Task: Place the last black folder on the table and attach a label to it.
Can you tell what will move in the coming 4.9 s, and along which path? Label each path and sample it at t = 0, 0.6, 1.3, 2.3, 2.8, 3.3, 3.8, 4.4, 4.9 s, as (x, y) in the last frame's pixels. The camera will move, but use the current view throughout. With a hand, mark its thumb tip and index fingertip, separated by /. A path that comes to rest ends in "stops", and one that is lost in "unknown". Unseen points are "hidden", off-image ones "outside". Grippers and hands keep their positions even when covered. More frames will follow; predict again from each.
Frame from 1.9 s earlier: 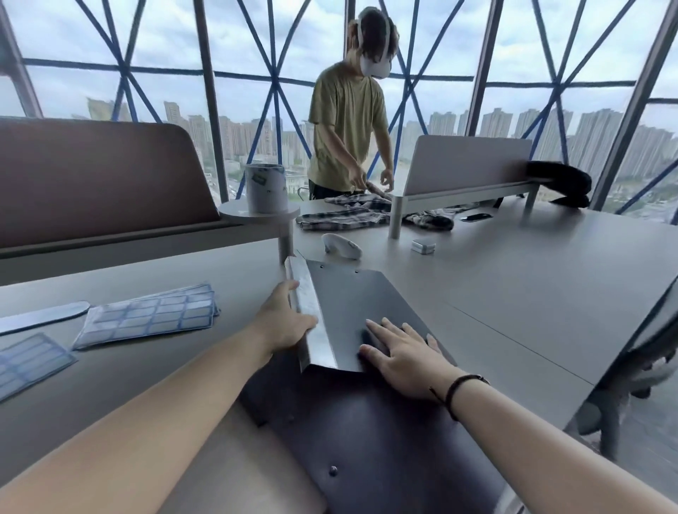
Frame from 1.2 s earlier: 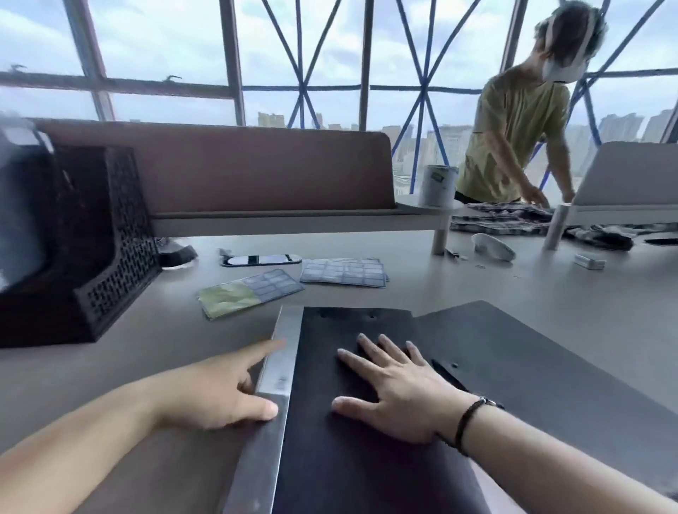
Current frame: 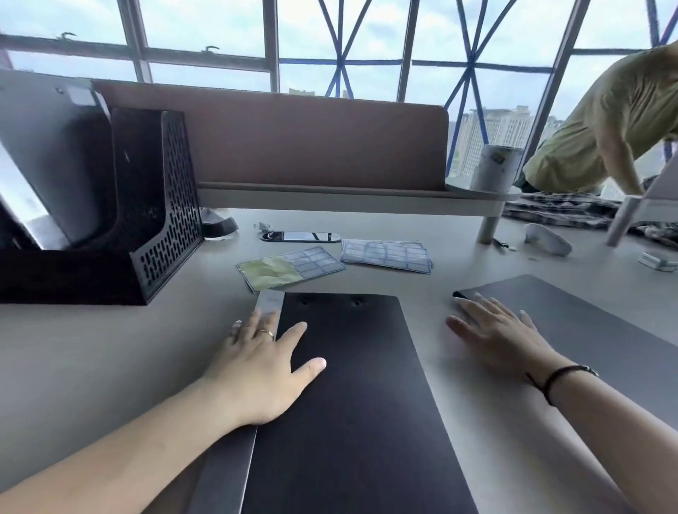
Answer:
black folder with silver spine: (334, 397) (332, 363) stops
partly used label sheet with yellow backing: (290, 268) (290, 268) (301, 277) (313, 269) (308, 259) (313, 250) (318, 257) stops
left hand: (320, 355)/(301, 315) (307, 299)/(292, 285) (316, 266)/(298, 270) (308, 254)/(302, 254) (312, 239)/(299, 229) (307, 245)/(297, 216) (312, 246)/(306, 225) (311, 254)/(310, 236) (308, 252)/(308, 237)
right hand: (450, 318)/(454, 298) (324, 325)/(327, 299) (319, 276)/(325, 255) (329, 267)/(326, 260) (332, 267)/(325, 258) (318, 258)/(315, 241) (316, 258)/(313, 245) (318, 257)/(317, 257) (316, 256)/(319, 259)

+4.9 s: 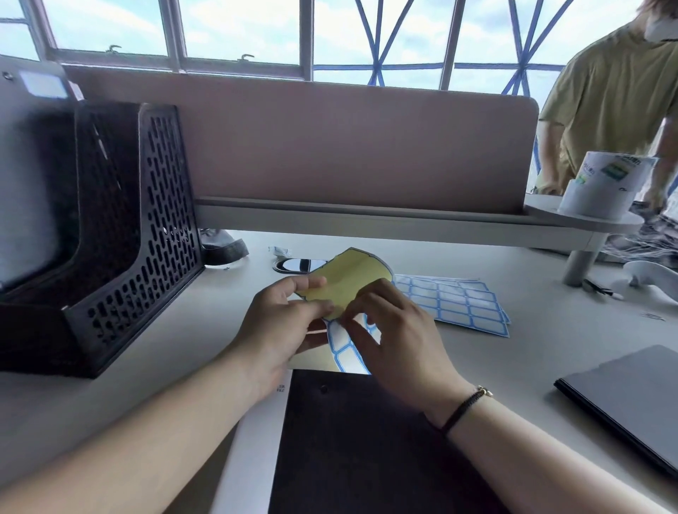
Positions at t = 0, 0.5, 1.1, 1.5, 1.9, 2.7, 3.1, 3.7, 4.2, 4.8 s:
partly used label sheet with yellow backing: (346, 300) (330, 298) (299, 301) (276, 307) stops
blue-bordered white label: (339, 331) (335, 326) (345, 301) (359, 303) (387, 316) (456, 391) (450, 390) (455, 400) stops
left hand: (331, 307)/(332, 283) (304, 297)/(302, 275) (270, 290)/(260, 272) (348, 288)/(336, 271) (362, 308)/(361, 275) (425, 370)/(426, 349) (421, 372)/(419, 356) (440, 382)/(433, 359) (434, 384)/(436, 361) (435, 408)/(436, 393)
right hand: (343, 316)/(347, 320) (345, 316)/(347, 320) (362, 297)/(366, 304) (369, 301)/(373, 311) (404, 312)/(403, 327) (458, 370)/(470, 358) (454, 382)/(466, 358) (457, 395)/(474, 356) (456, 394)/(474, 356) (460, 393)/(438, 378)

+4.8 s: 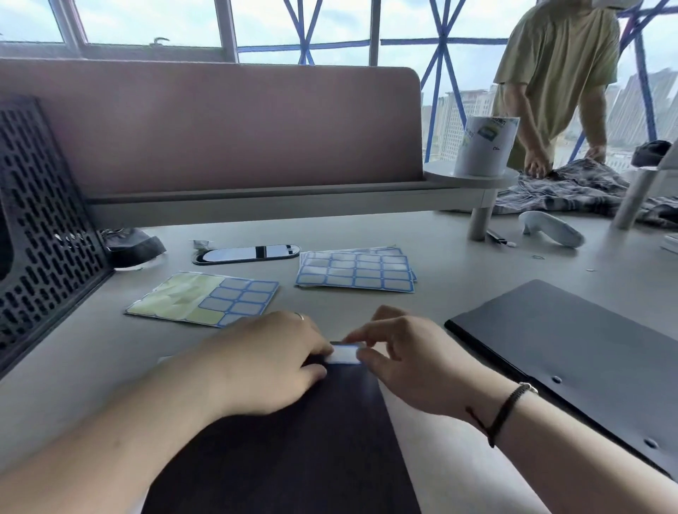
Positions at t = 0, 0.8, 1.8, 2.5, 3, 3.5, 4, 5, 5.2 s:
black folder with silver spine: (281, 443) (281, 443) (281, 443) (281, 443) (281, 443) (281, 443) (281, 443) outside (226, 511)
blue-bordered white label: (343, 354) (336, 360) (336, 360) (336, 360) (336, 360) (336, 360) (336, 360) (307, 420) (311, 422)
left hand: (329, 363)/(336, 351) (354, 399)/(340, 330) (345, 381)/(313, 368) (349, 392)/(329, 368) (346, 380)/(294, 379) (337, 384)/(300, 385) (348, 381)/(321, 352) (110, 485)/(107, 411) (93, 476)/(95, 406)
right hand: (355, 346)/(337, 336) (338, 375)/(336, 342) (355, 375)/(355, 363) (344, 381)/(331, 333) (357, 380)/(346, 334) (371, 399)/(351, 365) (354, 407)/(345, 343) outside/(259, 454) outside/(261, 447)

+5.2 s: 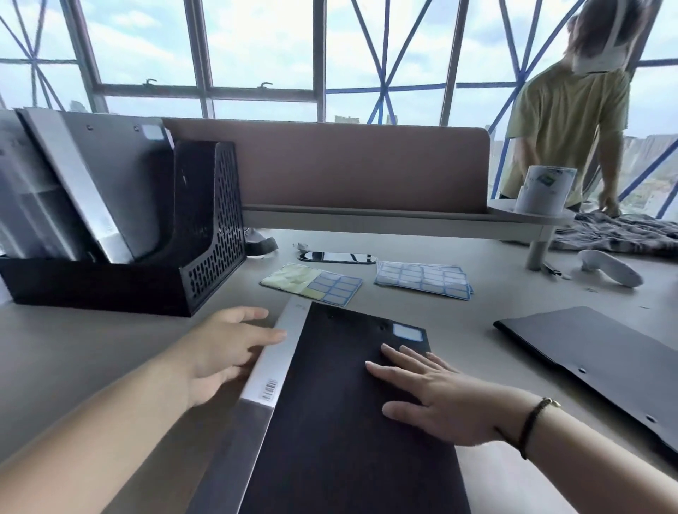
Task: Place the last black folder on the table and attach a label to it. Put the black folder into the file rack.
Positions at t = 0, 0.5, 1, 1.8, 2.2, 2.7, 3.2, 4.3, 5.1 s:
black folder with silver spine: (334, 403) (332, 390) (220, 308) (66, 130) (132, 173) (145, 207) (125, 191) stops
plain black folder: (609, 358) (609, 358) hidden hidden hidden hidden hidden (651, 414) (529, 427)
blue-bordered white label: (407, 333) (389, 332) (262, 212) outside (140, 61) (153, 127) stops
left hand: (285, 347)/(274, 320) (267, 388)/(250, 321) (133, 305)/(106, 242) outside (82, 157)/(17, 102) (126, 240)/(76, 161) (163, 244)/(162, 203) (598, 364)/(587, 332) (537, 398)/(510, 375)
right hand: (383, 406)/(363, 363) (374, 398)/(348, 363) (206, 352)/(204, 274) (31, 137)/(56, 81) (103, 170)/(120, 131) (123, 236)/(141, 195) (192, 237)/(190, 227) (627, 369)/(635, 344) (599, 404)/(601, 391)

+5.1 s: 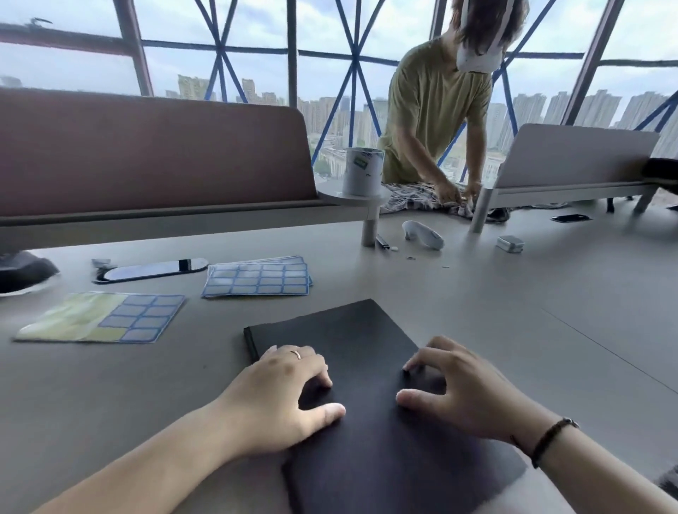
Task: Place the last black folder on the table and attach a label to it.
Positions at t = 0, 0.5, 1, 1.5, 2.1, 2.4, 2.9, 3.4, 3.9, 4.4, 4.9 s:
plain black folder: (366, 408) (213, 462) (143, 477) (156, 446) stops
partly used label sheet with yellow backing: (104, 318) (104, 318) (104, 318) (104, 318) (94, 312) (97, 311) (109, 313) (114, 322) (115, 324) (111, 328) (112, 330)
blue-bordered white label: hidden hidden hidden (90, 324) (108, 318) (108, 316) (109, 314) (116, 313) (115, 320) (110, 323) (109, 327)
left hand: (346, 411)/(328, 387) (138, 507)/(144, 461) outside/(63, 426) (98, 356)/(94, 331) (116, 329)/(100, 304) (116, 328)/(92, 299) (95, 336)/(91, 295) (77, 322)/(97, 291) (82, 320)/(100, 286) (86, 320)/(99, 284) (87, 323)/(105, 290)
right hand: (398, 394)/(406, 371) (203, 498)/(204, 409) outside/(107, 423) (128, 365)/(139, 345) (124, 332)/(143, 299) (124, 333)/(143, 297) (121, 333)/(141, 297) (114, 311)/(109, 281) (115, 312)/(110, 302) (106, 318)/(104, 306) (105, 314)/(109, 312)

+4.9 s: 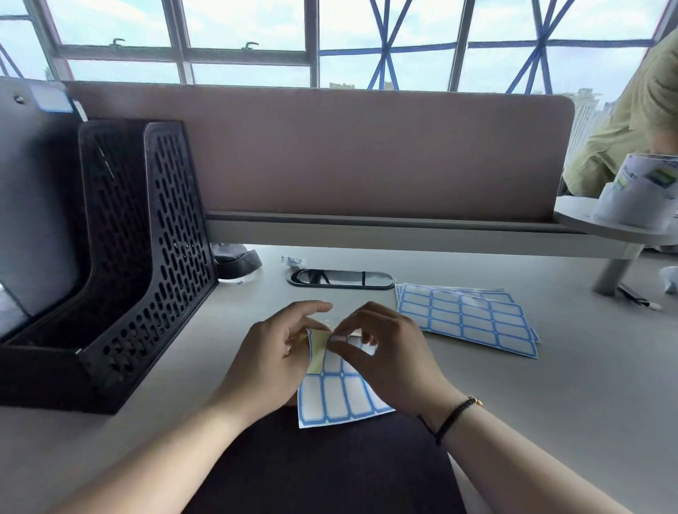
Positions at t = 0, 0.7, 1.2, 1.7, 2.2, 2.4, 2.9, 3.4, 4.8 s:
partly used label sheet with yellow backing: (337, 360) (351, 362) (341, 333) (341, 325) (337, 329) (336, 330) (336, 334) (334, 338) (312, 340)
blue-bordered white label: (334, 355) (359, 369) (329, 339) (329, 343) (334, 344) (337, 345) (338, 351) (336, 353) (328, 327)
left hand: (308, 340)/(331, 309) (338, 366)/(339, 324) (316, 328)/(318, 298) (316, 310)/(313, 272) (323, 323)/(323, 298) (325, 325)/(328, 299) (328, 333)/(333, 307) (330, 336)/(334, 309) (291, 316)/(281, 290)
right hand: (330, 338)/(333, 336) (341, 345)/(345, 329) (364, 321)/(366, 295) (347, 325)/(353, 294) (332, 335)/(334, 312) (331, 340)/(327, 322) (332, 338)/(328, 330) (329, 344)/(331, 330) (331, 352)/(327, 343)

